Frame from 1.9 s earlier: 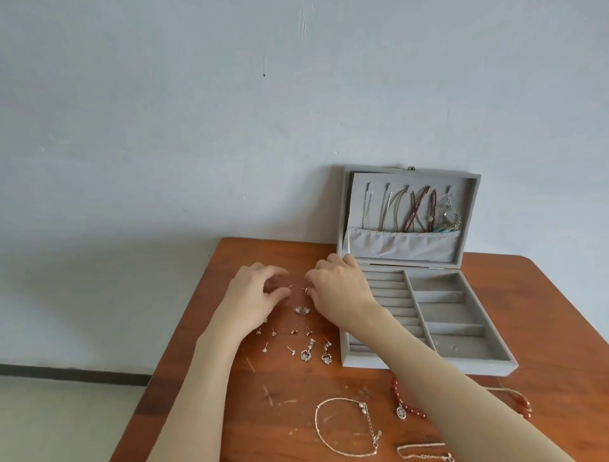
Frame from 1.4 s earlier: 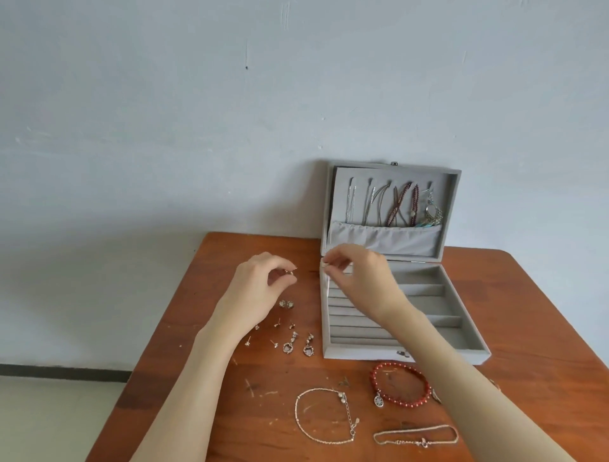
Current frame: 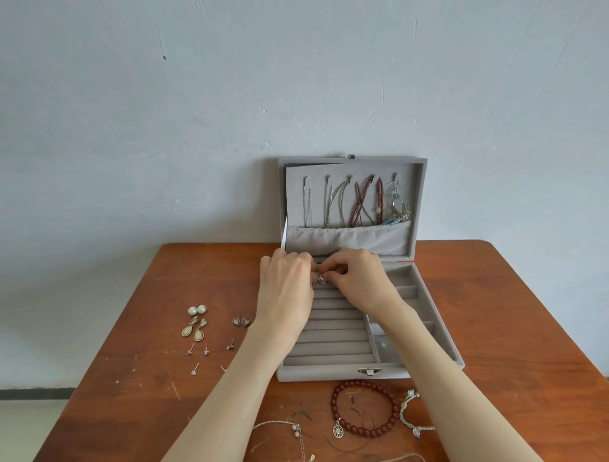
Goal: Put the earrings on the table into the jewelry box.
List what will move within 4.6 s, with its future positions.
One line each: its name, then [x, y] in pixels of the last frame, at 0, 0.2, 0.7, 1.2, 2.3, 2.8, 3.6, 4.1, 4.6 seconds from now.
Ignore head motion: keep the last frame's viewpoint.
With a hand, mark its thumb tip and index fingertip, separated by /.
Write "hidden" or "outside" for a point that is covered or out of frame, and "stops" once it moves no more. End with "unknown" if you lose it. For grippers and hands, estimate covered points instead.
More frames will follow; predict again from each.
white pearl earring: [192, 311] [192, 311] [192, 311] [192, 311] [255, 274] [339, 266] [337, 278] stops
white pearl earring: [202, 309] [202, 309] [202, 309] [202, 309] [313, 254] [354, 264] [344, 277] stops
left hand: [309, 265]/[312, 263] [312, 262]/[313, 260] [290, 287]/[293, 271] [179, 297]/[189, 288] [253, 279]/[263, 273] [334, 265]/[342, 260] [336, 269]/[337, 263] [338, 269]/[338, 257] [221, 298]/[226, 286]
right hand: [327, 272]/[319, 268] [330, 271]/[321, 268] [318, 278]/[313, 258] [218, 292]/[212, 281] [316, 256]/[309, 248] [356, 261]/[352, 254] [348, 270]/[344, 268] [350, 265]/[346, 257] [281, 299]/[278, 295]

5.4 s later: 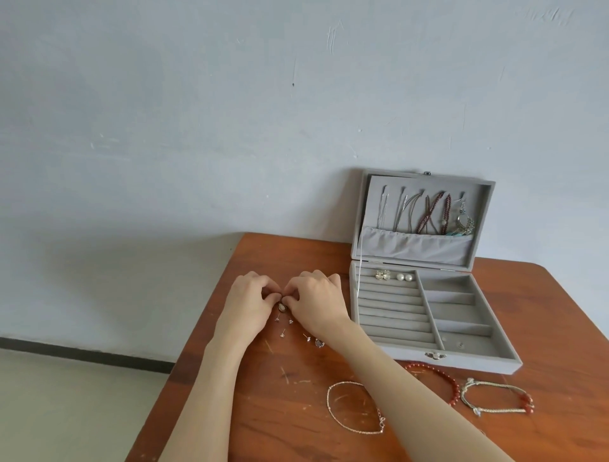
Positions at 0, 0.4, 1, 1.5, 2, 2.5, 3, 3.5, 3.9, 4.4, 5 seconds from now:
gold teardrop earring: hidden [302, 295] [378, 304] hidden hidden hidden hidden hidden hidden [379, 290] [379, 290]
gold teardrop earring: [282, 307] [333, 290] [402, 316] [390, 294] [389, 291] [385, 288] [387, 289] stops
silver-gray oval stud earring: [314, 301] [314, 301] [314, 301] [314, 301] [314, 301] [314, 301] [314, 301] [314, 301] [315, 301] [340, 288] [399, 287]
silver-gray oval stud earring: [320, 303] [320, 303] [320, 303] [320, 303] [320, 303] [320, 303] [320, 303] [320, 303] [320, 303] [406, 283] [412, 286]
left hand: [277, 290]/[281, 289] [302, 284]/[306, 286] [384, 287]/[384, 292] [375, 277]/[377, 286] [375, 275]/[372, 276] [377, 281]/[379, 275] [336, 281]/[346, 273] [311, 293]/[316, 287] [315, 299]/[318, 298] [338, 286]/[346, 288] [393, 276]/[403, 282]
right hand: [285, 289]/[283, 290] [344, 279]/[338, 280] [403, 299]/[398, 302] [391, 277]/[383, 281] [388, 274]/[384, 274] [390, 284]/[386, 276] [364, 279]/[357, 272] [325, 302]/[322, 300] [324, 291]/[321, 290] [407, 283]/[404, 283] [411, 280]/[406, 279]

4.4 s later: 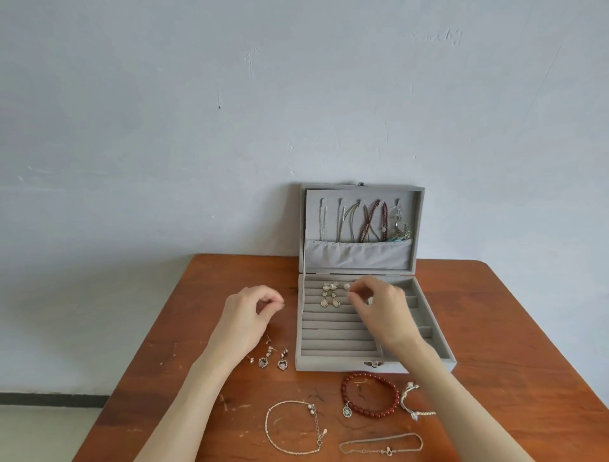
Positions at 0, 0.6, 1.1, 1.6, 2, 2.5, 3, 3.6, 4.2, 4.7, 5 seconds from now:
silver-gray oval stud earring: [283, 304] [345, 296] [347, 295] [348, 292] [348, 294] stops
small silver stud earring: [221, 342] [221, 342] [221, 342] [221, 342] [221, 342] [221, 342] [221, 342] [223, 341] [266, 326] [321, 309] [350, 301]
small silver stud earring: [234, 343] [234, 343] [234, 343] [234, 343] [234, 343] [234, 343] [234, 343] [232, 342] [337, 305] [358, 298] [355, 301]
left hand: [281, 302]/[288, 304] [339, 287]/[349, 291] [340, 286]/[348, 286] [340, 285]/[347, 285] [343, 284]/[347, 278] [327, 303]/[332, 291] [208, 319]/[217, 312] [224, 334]/[226, 333] [265, 321]/[264, 329] [346, 286]/[347, 287] [347, 289]/[345, 293]
right hand: [350, 292]/[347, 292] [356, 288]/[353, 288] [353, 289]/[351, 288] [358, 289]/[352, 288] [363, 301]/[356, 301] [358, 304]/[350, 296] [270, 329]/[267, 326] [235, 338]/[240, 340] [339, 304]/[337, 308] [357, 293]/[355, 298] [353, 293]/[353, 300]

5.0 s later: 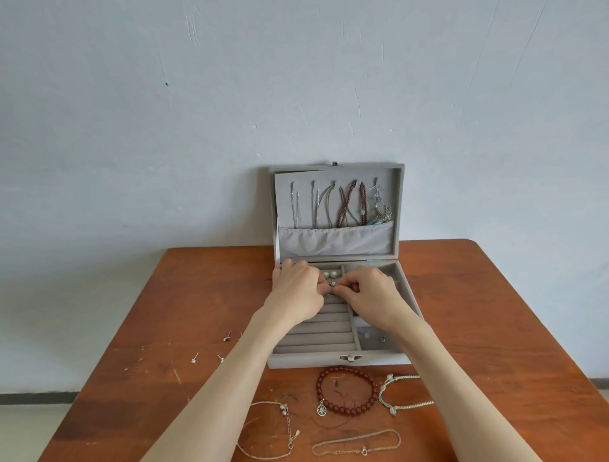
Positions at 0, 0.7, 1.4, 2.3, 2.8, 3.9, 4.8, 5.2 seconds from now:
small dark stud earring: [226, 338] [226, 338] hidden [230, 336] [282, 304] [301, 299] stops
small dark stud earring: hidden hidden hidden [236, 333] [313, 294] [310, 299] stops
left hand: [325, 278]/[324, 282] [326, 281]/[332, 274] [239, 321]/[247, 306] [231, 334]/[230, 334] [281, 297]/[283, 295] [299, 290]/[301, 288] stops
right hand: [332, 282]/[332, 289] [344, 289]/[334, 288] [277, 327]/[272, 325] [241, 340]/[245, 347] [316, 287]/[317, 292] [326, 301]/[313, 301] [319, 289]/[320, 298] [316, 288]/[324, 290]

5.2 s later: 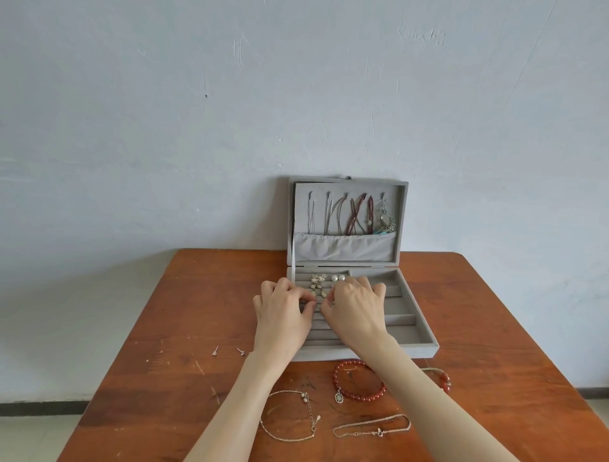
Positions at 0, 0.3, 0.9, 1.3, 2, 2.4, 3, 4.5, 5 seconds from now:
small crystal stud earring: [215, 352] [215, 352] [215, 352] [216, 351] [217, 349] [227, 345] [327, 296] [339, 302] [339, 303]
small crystal stud earring: [242, 352] [242, 352] hidden hidden [239, 350] [247, 340] [350, 297] [349, 303] [348, 304]
left hand: [315, 293]/[314, 287] [315, 293]/[314, 287] [310, 312]/[312, 302] [253, 325]/[261, 309] [218, 352]/[217, 348] [225, 345]/[226, 347] [329, 292]/[324, 295] [326, 299]/[345, 287] [261, 324]/[265, 301]
right hand: [328, 290]/[333, 292] [333, 290]/[330, 299] [338, 312]/[326, 308] [293, 312]/[287, 308] [245, 366]/[247, 364] [251, 346]/[253, 347] [349, 293]/[349, 299] [359, 300]/[346, 297] [315, 328]/[308, 326]

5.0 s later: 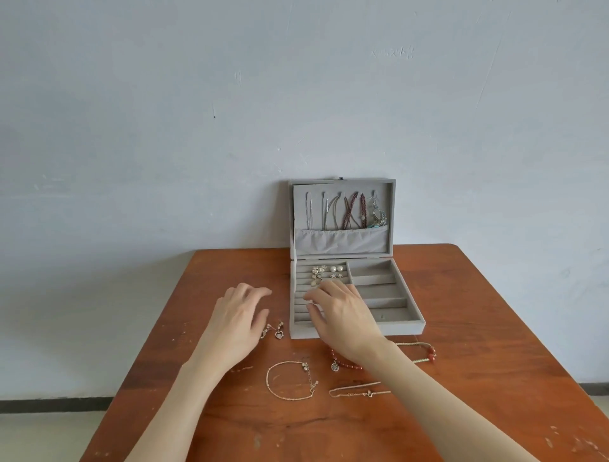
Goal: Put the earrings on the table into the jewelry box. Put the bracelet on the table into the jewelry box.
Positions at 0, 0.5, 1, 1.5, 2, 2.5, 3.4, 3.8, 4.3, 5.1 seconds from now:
silver ring dangle earring: [265, 332] [265, 332] [281, 322] [300, 310] hidden hidden [313, 303] stops
silver ring dangle earring: [279, 333] [279, 333] [298, 319] [320, 303] [335, 310] [333, 305] [327, 303] stops
left hand: [267, 307]/[271, 288] [267, 321]/[268, 312] [269, 324]/[269, 327] [302, 295]/[302, 297] [316, 291]/[315, 300] [313, 286]/[312, 291] [309, 284]/[314, 281] [317, 295]/[314, 282] [317, 298]/[315, 280] [297, 354]/[293, 359]
right hand: [313, 309]/[308, 307] [282, 340]/[287, 336] [275, 313]/[279, 311] [320, 292]/[321, 297] [336, 296]/[340, 306] [318, 291]/[337, 293] [330, 291]/[321, 286] [324, 293]/[323, 291] [326, 295]/[324, 288] [302, 363]/[303, 361]

